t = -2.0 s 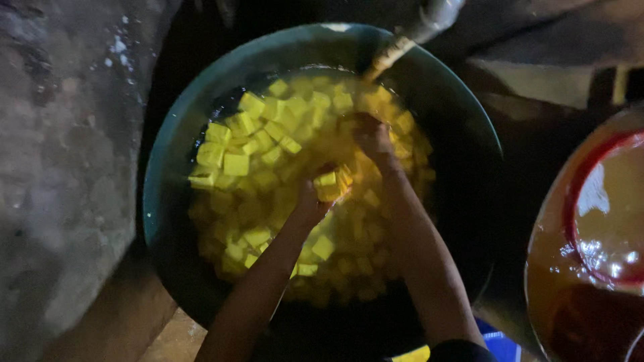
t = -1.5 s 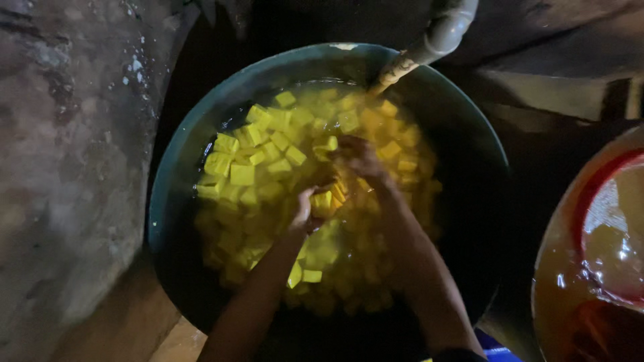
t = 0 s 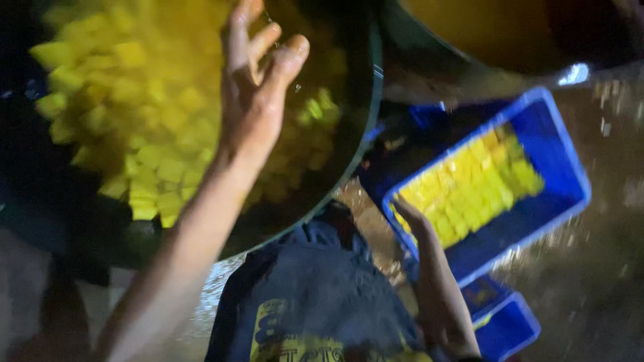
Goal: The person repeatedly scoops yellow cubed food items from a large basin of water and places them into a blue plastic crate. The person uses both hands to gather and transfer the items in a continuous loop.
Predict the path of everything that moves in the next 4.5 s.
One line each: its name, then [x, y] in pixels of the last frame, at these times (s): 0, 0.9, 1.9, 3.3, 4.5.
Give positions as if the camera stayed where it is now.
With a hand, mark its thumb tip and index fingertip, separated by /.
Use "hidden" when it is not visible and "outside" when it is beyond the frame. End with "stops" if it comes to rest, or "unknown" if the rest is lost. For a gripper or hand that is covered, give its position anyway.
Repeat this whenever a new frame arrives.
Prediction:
handful of yellow tofu cubes: hidden [260, 94] [222, 55] [213, 54] [435, 247]
left hand: [295, 55]/[257, 2] [266, 82]/[261, 77] [195, 37]/[208, 26] [205, 41]/[218, 23] [320, 61]/[307, 36]
right hand: [381, 207]/[382, 195] [285, 70]/[294, 55] [220, 62]/[211, 37] [221, 59]/[210, 58] [413, 229]/[427, 214]

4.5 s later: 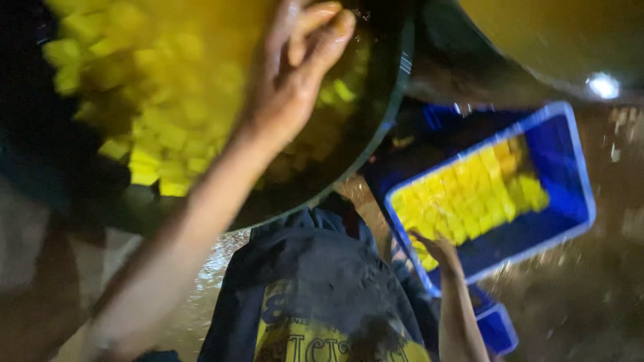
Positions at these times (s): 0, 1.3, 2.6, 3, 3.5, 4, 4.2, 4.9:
handful of yellow tofu cubes: hidden [229, 67] [238, 48] [230, 50] [227, 50] [253, 25] [320, 46] [432, 195]
left hand: [340, 41]/[330, 13] [228, 63]/[223, 52] [212, 30]/[227, 20] [206, 42]/[218, 18] [202, 34]/[218, 25] [231, 11]/outside [310, 23]/[335, 21] [497, 141]/[485, 100]
right hand: [407, 230]/[424, 218] [221, 26]/[224, 8] outside outside outside [250, 36]/outside [292, 74]/outside [422, 183]/[436, 184]

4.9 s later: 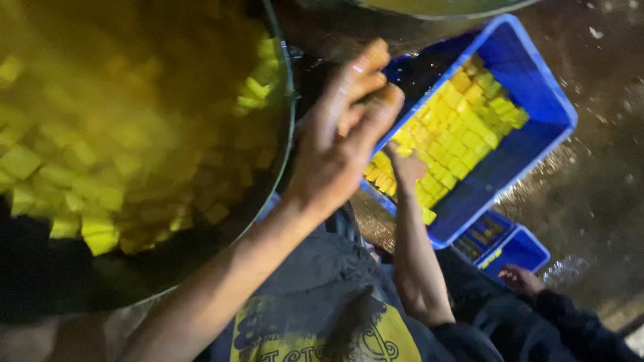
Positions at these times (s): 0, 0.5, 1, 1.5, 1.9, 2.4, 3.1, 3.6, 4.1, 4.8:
handful of yellow tofu cubes: hidden hidden [209, 110] [177, 95] [148, 81] [128, 84] [116, 78] [140, 72] [144, 74] [210, 76]
left hand: [390, 104]/[375, 59] [219, 138]/[223, 123] [205, 106]/[202, 102] [207, 65]/[204, 54] [134, 58]/[139, 47] [80, 70]/[98, 55] [91, 73]/[96, 65] [113, 62]/[122, 47] [106, 67]/[127, 44] [161, 12]/outside
right hand: [387, 144]/[403, 139] [313, 109]/[317, 84] [257, 77]/[250, 61] [157, 17]/[151, 3] [78, 53]/[26, 40] [83, 57]/[93, 49] [69, 44]/[48, 26] [52, 38]/[53, 40] [101, 52]/[94, 27] [201, 143]/outside

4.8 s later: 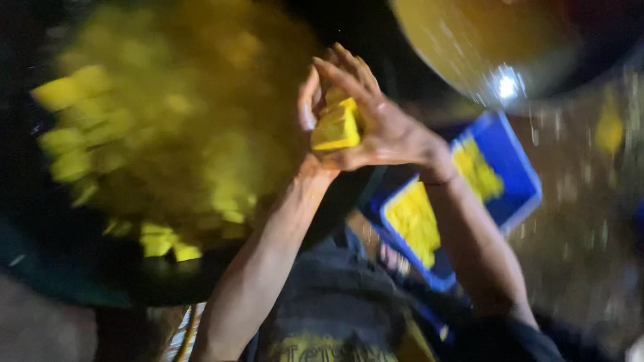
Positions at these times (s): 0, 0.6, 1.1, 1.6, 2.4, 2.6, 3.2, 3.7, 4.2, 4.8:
handful of yellow tofu cubes: [337, 124] [425, 242] hidden hidden hidden hidden hidden hidden hidden hidden
handful of yellow tofu cubes: hidden hidden hidden hidden [183, 116] [190, 104] [203, 103] [182, 98] [167, 103] [258, 88]
left hand: [305, 77]/[335, 60] [435, 177]/[421, 163] [260, 154]/[262, 147] [241, 164]/[245, 167] [186, 101]/[173, 92] [161, 86]/[172, 76] [172, 92]/[182, 77] [193, 85]/[171, 74] [141, 91]/[149, 76] [234, 69]/[244, 54]
right hand: [329, 168]/[322, 68] [414, 228]/[426, 235] [424, 176]/[438, 160] [278, 156]/[279, 146] [198, 109]/[204, 94] [209, 81]/[207, 76] [189, 65]/[187, 46] [148, 28]/[147, 4] [145, 56]/[147, 40] [253, 95]/[253, 24]

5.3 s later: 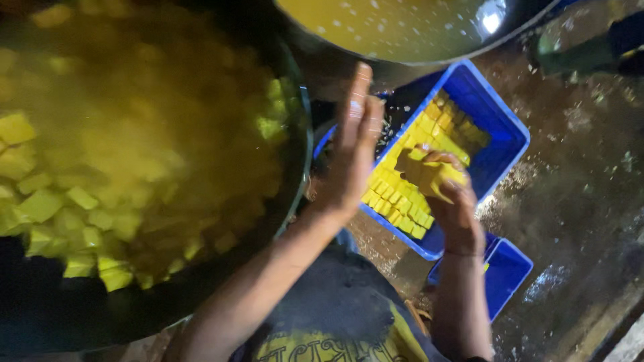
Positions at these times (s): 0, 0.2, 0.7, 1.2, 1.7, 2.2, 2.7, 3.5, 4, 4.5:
handful of yellow tofu cubes: [435, 176] [411, 167] hidden hidden hidden hidden hidden hidden hidden hidden
handful of yellow tofu cubes: hidden hidden hidden hidden hidden [137, 122] [112, 129] [99, 134] [132, 101] [402, 141]
left hand: [371, 105]/[362, 68] [329, 103]/[310, 68] [168, 136]/[147, 114] [183, 153]/[183, 148] [132, 128]/[117, 137] [91, 117]/[109, 105] [76, 117]/[80, 96] [71, 135]/[77, 116] [112, 98]/[111, 71] [360, 96]/[361, 73]
right hand: [447, 174]/[430, 151] [397, 151]/[400, 151] [385, 134]/[402, 117] [227, 138]/[221, 125] [100, 99]/[77, 100] [107, 98]/[103, 93] [86, 123]/[52, 117] outside [125, 111]/[119, 91] [390, 181]/[378, 123]

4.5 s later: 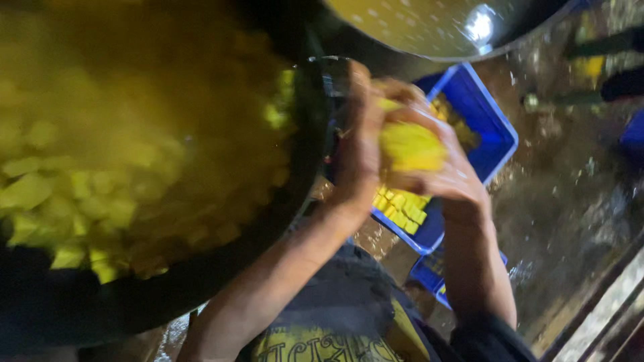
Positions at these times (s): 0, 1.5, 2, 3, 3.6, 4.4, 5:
handful of yellow tofu cubes: hidden hidden hidden [122, 108] [137, 122] [124, 86] [476, 139]
left hand: [373, 99]/[370, 77] [196, 144]/[189, 143] [120, 128]/[120, 130] [71, 85]/[82, 64] [94, 105]/[109, 86] [111, 81]/[115, 56] [428, 89]/[425, 69]
right hand: [398, 179]/[384, 125] [245, 118]/[241, 105] [97, 71]/[100, 71] [98, 95]/[78, 91] [6, 143]/outside [115, 93]/[113, 75] [479, 156]/[442, 105]

